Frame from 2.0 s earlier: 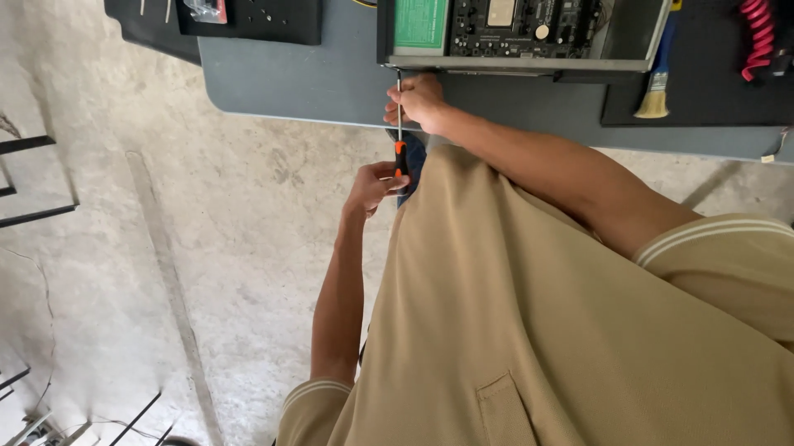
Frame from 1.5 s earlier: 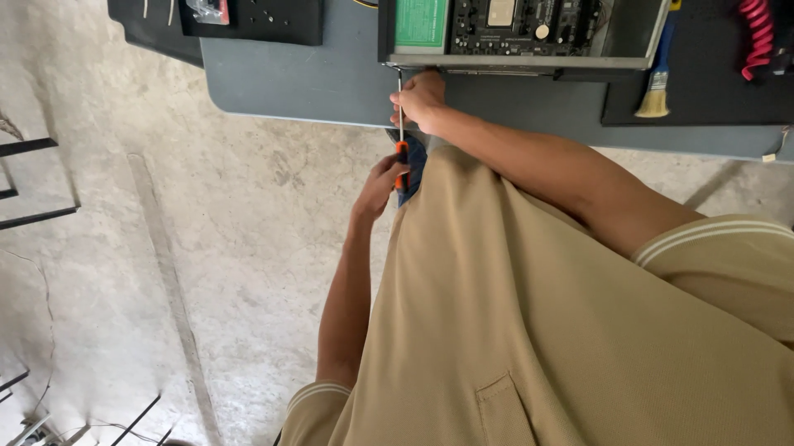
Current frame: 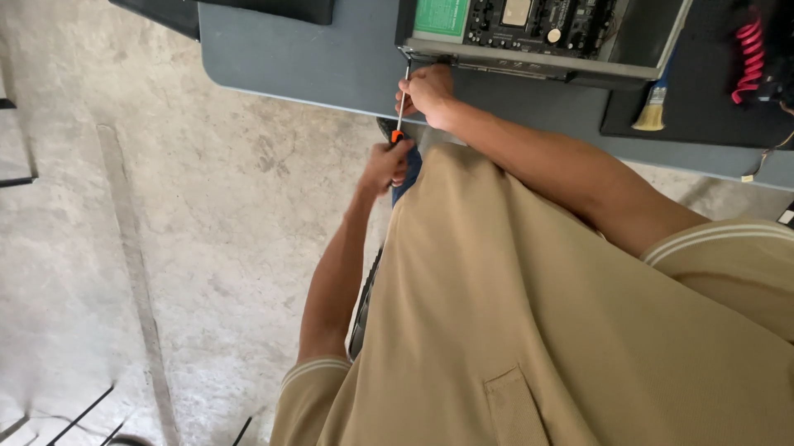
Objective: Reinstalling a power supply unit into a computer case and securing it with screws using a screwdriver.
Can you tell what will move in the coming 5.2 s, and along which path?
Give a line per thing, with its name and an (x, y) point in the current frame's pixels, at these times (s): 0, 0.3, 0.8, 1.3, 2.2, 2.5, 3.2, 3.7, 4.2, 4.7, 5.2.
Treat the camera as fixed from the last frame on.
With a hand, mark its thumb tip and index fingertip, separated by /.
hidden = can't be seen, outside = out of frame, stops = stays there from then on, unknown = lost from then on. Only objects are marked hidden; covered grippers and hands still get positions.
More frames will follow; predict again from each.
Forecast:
orange and black screwdriver: (398, 130) (407, 125) (402, 125) (398, 120) (379, 99) (323, 20) (374, 58) (424, 117) (415, 115) (405, 112) (398, 109)
small screw: hidden hidden hidden hidden outside outside (342, 12) (425, 33) (422, 29) stops
left hand: (408, 146)/(398, 161) (418, 140)/(419, 151) (410, 128)/(402, 147) (408, 129)/(398, 148) outside outside (334, 10)/(347, 9) (423, 33)/(428, 42) (417, 30)/(422, 36) (415, 29)/(419, 34) (406, 134)/(394, 128)
right hand: (397, 83)/(402, 92) (399, 74)/(401, 81) (398, 73)/(401, 79) (399, 74)/(398, 81) (388, 48)/(377, 53) outside (353, 29)/(345, 26) (424, 59)/(414, 61) (419, 52)/(407, 54) (421, 52)/(407, 53) (410, 40)/(412, 47)

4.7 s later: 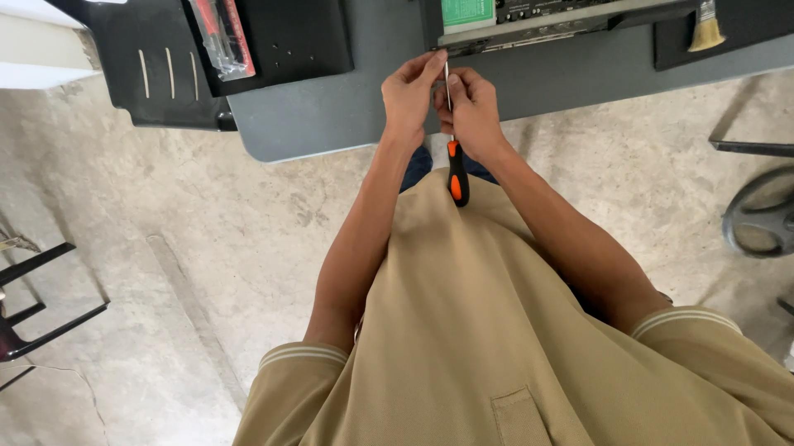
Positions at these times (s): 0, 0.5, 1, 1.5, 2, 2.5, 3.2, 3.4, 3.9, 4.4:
left hand: (442, 57)/(443, 59) (464, 156)/(447, 154) (469, 174)/(450, 161) (462, 172)/(458, 163) (461, 173)/(455, 160) (455, 172)/(467, 155) (451, 169)/(466, 153) (460, 169)/(446, 158) (451, 150)/(452, 149) (456, 165)/(462, 159)
right hand: (451, 75)/(437, 81) (440, 69)/(442, 73) (439, 73)/(436, 78) (447, 69)/(430, 76) (443, 71)/(430, 69) (439, 72)/(431, 77) (436, 71)/(436, 78) (440, 70)/(428, 78) (434, 64)/(437, 76) (437, 62)/(432, 74)

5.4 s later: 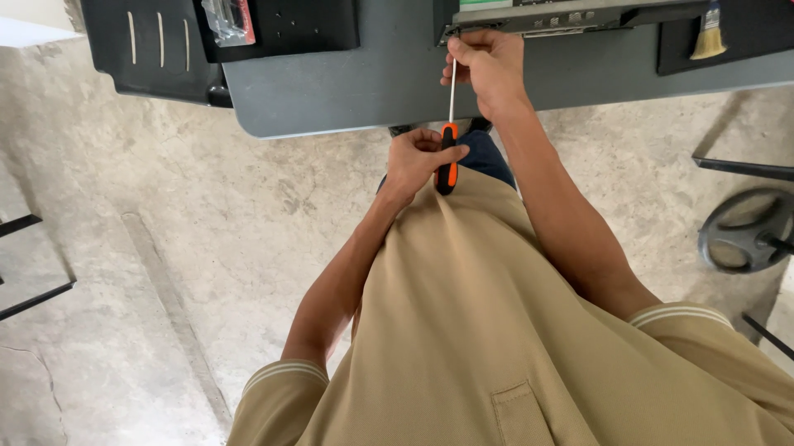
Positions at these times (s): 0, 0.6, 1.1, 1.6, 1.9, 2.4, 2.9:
orange and black screwdriver: (450, 119) (449, 119) (426, 129) (331, 127) (326, 54) outside outside
left hand: (466, 148)/(445, 147) (459, 140)/(449, 143) (435, 145)/(434, 158) (350, 132)/(354, 145) (339, 58)/(347, 81) outside outside
right hand: (447, 40)/(446, 48) (450, 39)/(443, 44) (436, 71)/(441, 63) outside outside outside (512, 5)/outside

